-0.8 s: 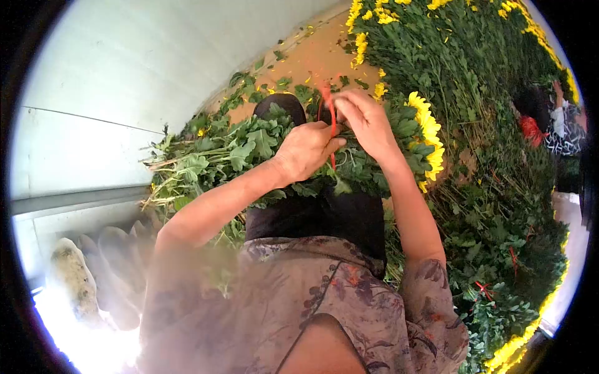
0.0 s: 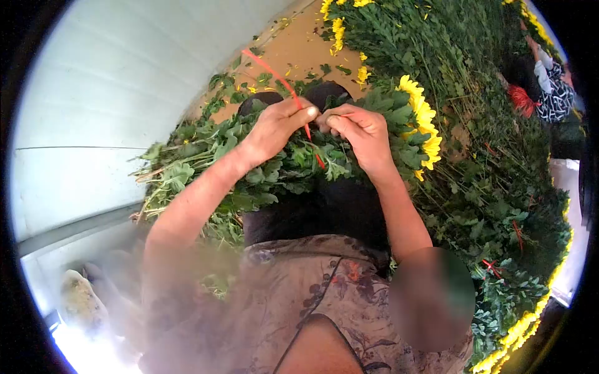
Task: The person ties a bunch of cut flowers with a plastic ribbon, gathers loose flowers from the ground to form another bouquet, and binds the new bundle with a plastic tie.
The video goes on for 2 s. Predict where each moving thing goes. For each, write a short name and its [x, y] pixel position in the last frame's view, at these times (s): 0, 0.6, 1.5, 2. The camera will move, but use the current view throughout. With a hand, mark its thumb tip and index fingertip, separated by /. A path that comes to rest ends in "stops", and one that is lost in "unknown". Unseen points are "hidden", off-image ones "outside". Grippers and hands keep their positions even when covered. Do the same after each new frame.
red plastic ribbon: [301, 108] [301, 124] [296, 121] [306, 146]
bunch of yellow chrysanthemums: [304, 152] [308, 150] [327, 136] [300, 158]
left hand: [312, 109]/[313, 113] [304, 127]/[308, 126] [296, 118]/[283, 120] [302, 129]/[295, 132]
right hand: [328, 118]/[322, 118] [324, 131]/[332, 128] [327, 158]/[332, 152] [321, 167]/[322, 164]

